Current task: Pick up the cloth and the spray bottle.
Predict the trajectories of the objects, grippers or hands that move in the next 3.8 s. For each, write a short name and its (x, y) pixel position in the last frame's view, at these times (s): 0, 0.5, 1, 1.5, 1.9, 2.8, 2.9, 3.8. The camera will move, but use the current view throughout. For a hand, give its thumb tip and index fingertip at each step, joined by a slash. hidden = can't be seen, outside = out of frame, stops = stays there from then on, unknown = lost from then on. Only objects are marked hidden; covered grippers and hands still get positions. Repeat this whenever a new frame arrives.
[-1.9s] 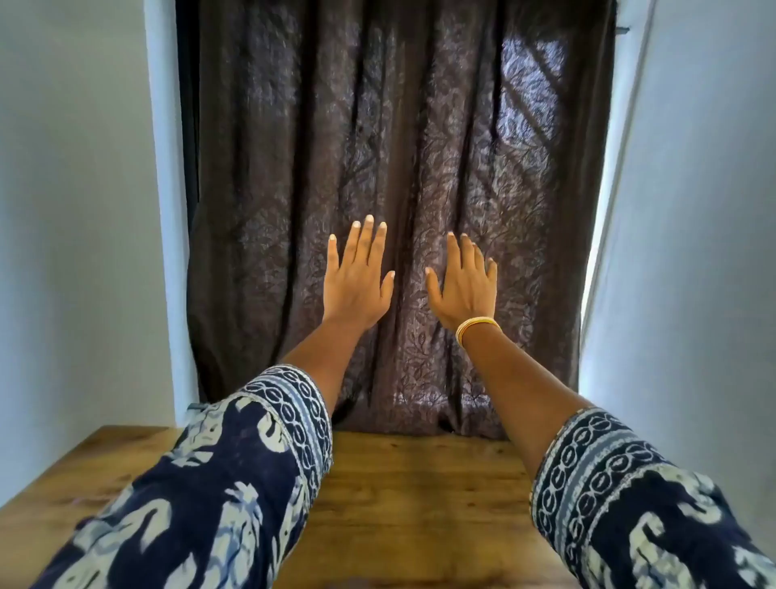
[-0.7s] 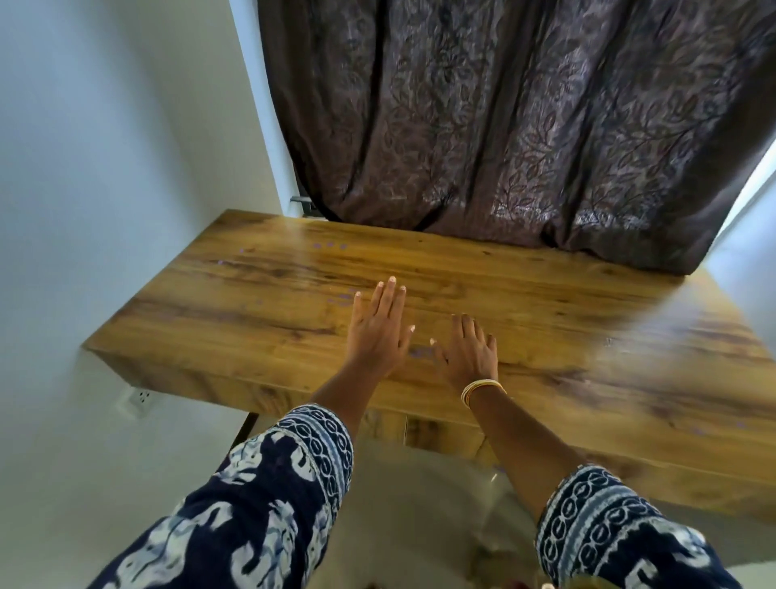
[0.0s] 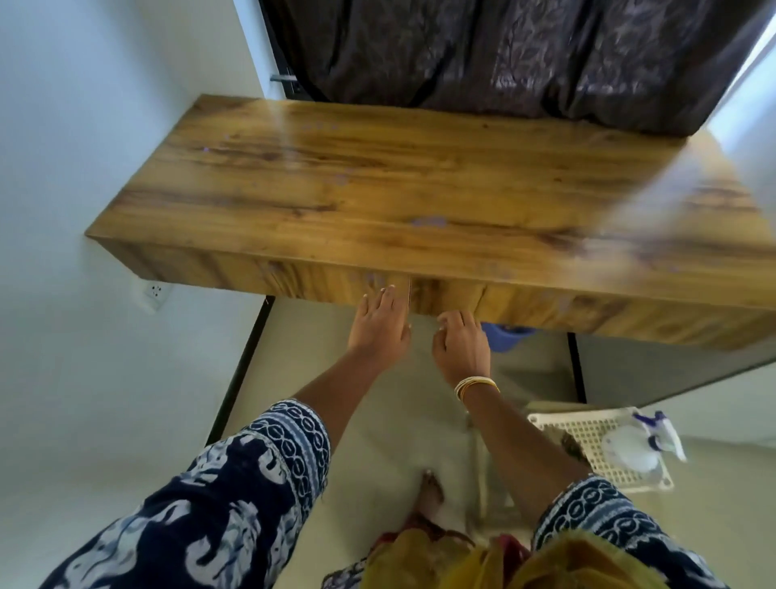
brown and black striped cloth: (570, 447) (570, 447) (570, 447) (554, 457) (544, 461) (539, 456) (540, 452) (410, 255)
white spray bottle with blue trigger: (638, 444) (638, 444) (638, 444) (638, 444) (638, 444) (637, 443) (633, 442) (519, 306)
left hand: (406, 332)/(401, 303) (458, 437)/(458, 400) (528, 438)/(520, 406) (528, 447)/(511, 417) (561, 418)/(561, 434) (549, 416)/(534, 423) (550, 413)/(539, 419) (418, 197)/(403, 210)
right hand: (446, 339)/(443, 332) (504, 459)/(502, 444) (555, 454)/(561, 447) (558, 468)/(570, 457) (547, 452)/(540, 444) (640, 427)/(652, 445) (641, 422)/(644, 436) (519, 226)/(508, 253)

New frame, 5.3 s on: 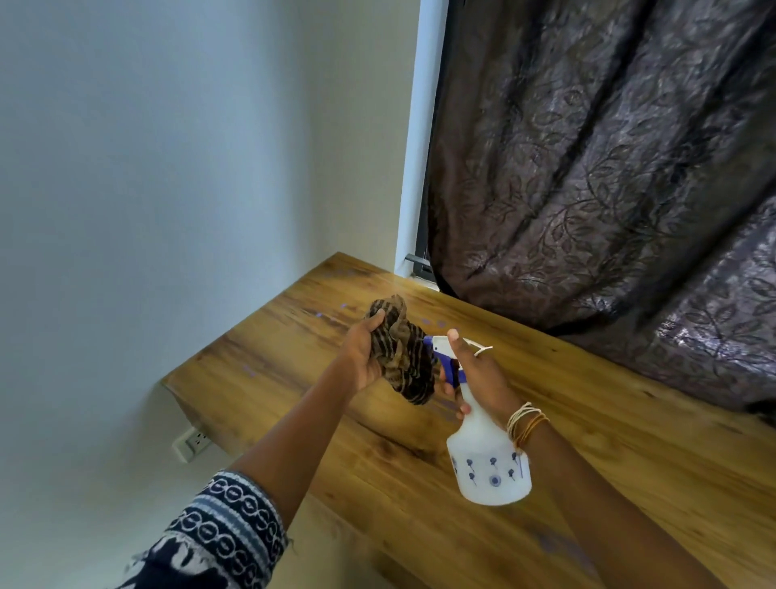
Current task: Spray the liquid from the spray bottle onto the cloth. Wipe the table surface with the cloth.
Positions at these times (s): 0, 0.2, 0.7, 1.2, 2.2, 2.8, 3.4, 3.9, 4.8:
brown and black striped cloth: (401, 351) (391, 342) (380, 331) (378, 328) (450, 345) (449, 355) (444, 370) (410, 372) (371, 304)
white spray bottle with blue trigger: (481, 435) (469, 428) (461, 421) (463, 419) (586, 385) (579, 382) (569, 393) stops
left hand: (384, 317)/(402, 331) (375, 309)/(395, 321) (367, 298)/(385, 307) (363, 297)/(380, 303) (438, 309)/(453, 322) (438, 319)/(453, 332) (459, 332)/(459, 345) (401, 341)/(393, 351) (315, 325)/(299, 302)
right hand: (449, 329)/(440, 382) (436, 326)/(418, 353) (428, 320)/(413, 352) (424, 326)/(412, 342) (599, 317)/(591, 323) (594, 328)/(590, 331) (451, 341)/(434, 351) (393, 367)/(391, 366) (359, 303)/(374, 282)

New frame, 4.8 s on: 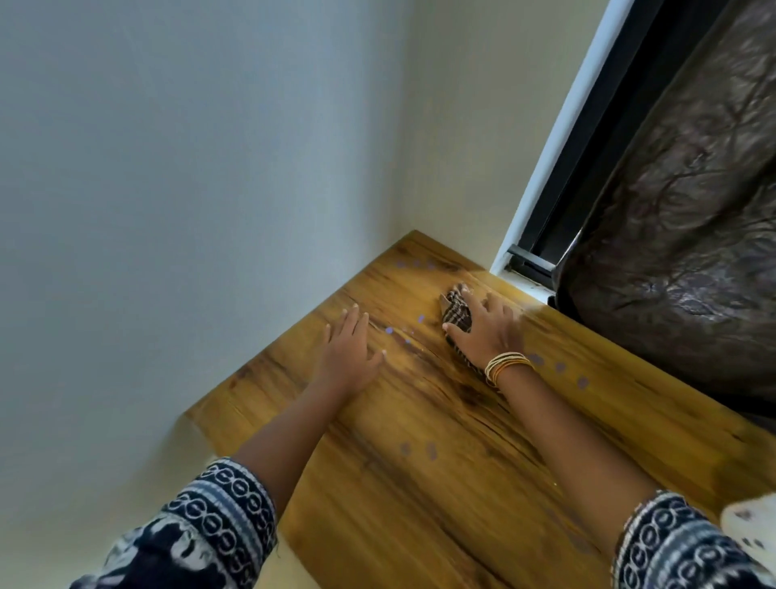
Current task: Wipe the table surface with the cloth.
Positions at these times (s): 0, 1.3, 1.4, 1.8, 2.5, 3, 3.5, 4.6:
brown and black striped cloth: (462, 325) (410, 334) (426, 324) (412, 294) (386, 280) (387, 280) (465, 275) (380, 288)
right hand: (446, 324)/(468, 293) (402, 335)/(400, 311) (415, 315)/(412, 294) (398, 295)/(406, 274) (381, 275)/(380, 256) (380, 283)/(380, 264) (450, 270)/(465, 258) (371, 289)/(368, 271)

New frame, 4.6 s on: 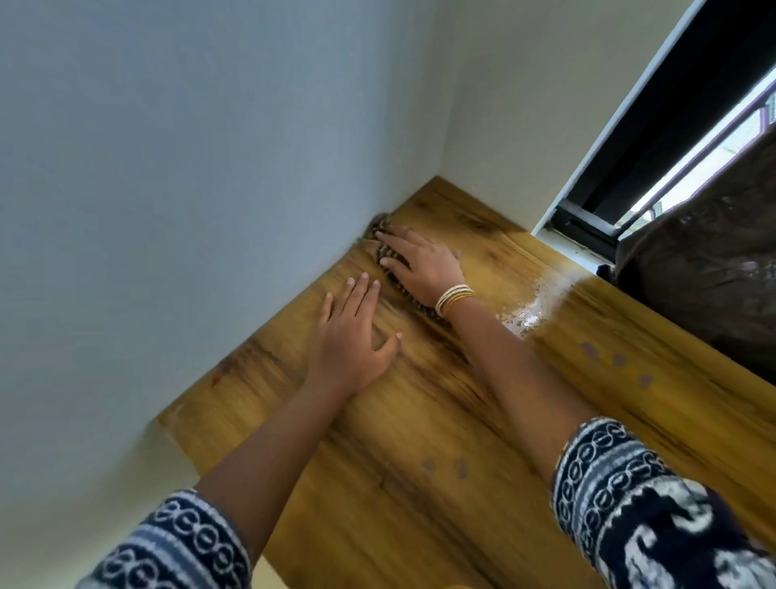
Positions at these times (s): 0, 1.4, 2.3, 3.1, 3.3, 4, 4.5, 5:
brown and black striped cloth: (395, 255) (270, 362) (265, 448) (234, 411) (393, 293) (387, 314) (281, 481) (338, 326)
left hand: (399, 329)/(373, 279) (191, 420)/(189, 437) (230, 495)/(180, 430) (224, 503)/(161, 432) (224, 499)/(158, 431) (231, 504)/(162, 431) (233, 502)/(163, 430) (235, 495)/(162, 429)
right hand: (384, 257)/(380, 232) (265, 389)/(257, 352) (281, 478)/(253, 443) (254, 412)/(234, 380) (381, 294)/(391, 266) (382, 330)/(382, 294) (299, 493)/(276, 444) (312, 344)/(336, 307)

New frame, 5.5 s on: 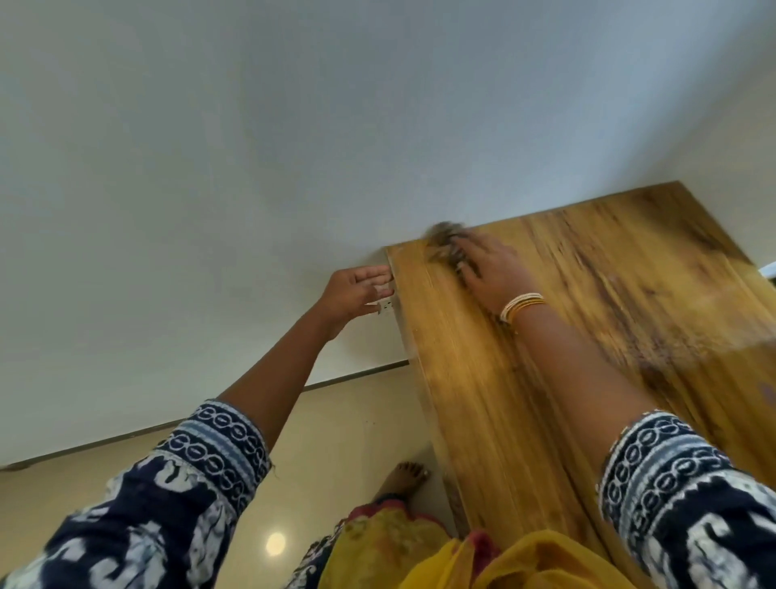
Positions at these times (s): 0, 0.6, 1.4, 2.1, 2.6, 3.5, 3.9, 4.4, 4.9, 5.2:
brown and black striped cloth: (453, 248) (423, 342) (486, 343) (553, 342) (752, 342) (620, 394) (666, 365) (546, 362) (761, 325) (517, 441)
left hand: (380, 292)/(386, 272) (373, 273)/(381, 266) (478, 283)/(498, 253) (519, 297)/(543, 272) (519, 349)/(533, 323) (511, 337)/(534, 319) (512, 339)/(535, 319) (514, 339)/(528, 315) stops
right hand: (471, 261)/(469, 236) (433, 365)/(412, 339) (491, 359)/(480, 333) (536, 364)/(535, 335) (698, 339)/(712, 320) (603, 414)/(606, 376) (662, 393)/(660, 359) (548, 379)/(533, 347) (732, 327)/(741, 306) (517, 463)/(502, 421)

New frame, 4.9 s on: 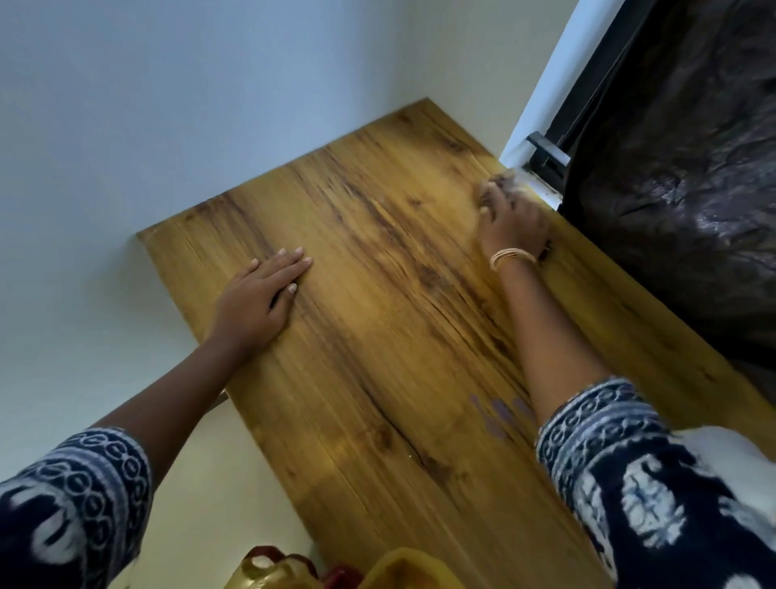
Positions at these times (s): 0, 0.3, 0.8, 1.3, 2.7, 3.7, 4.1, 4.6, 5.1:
brown and black striped cloth: (502, 204) (311, 383) (543, 274) (331, 293) (269, 420) (369, 336) (612, 290) (461, 377) (362, 482)
left hand: (289, 284)/(305, 255) (290, 283)/(305, 254) (280, 321)/(285, 287) (224, 307)/(231, 277) (231, 309)/(237, 284) (321, 375)/(323, 333) (333, 371)/(335, 329) (331, 380)/(338, 340) (328, 387)/(335, 348)
right hand: (483, 213)/(487, 192) (315, 403)/(294, 369) (516, 280)/(526, 255) (362, 299)/(349, 274) (284, 449)/(262, 417) (390, 357)/(385, 323) (586, 304)/(595, 281) (468, 411)/(459, 371) (346, 537)/(334, 492)

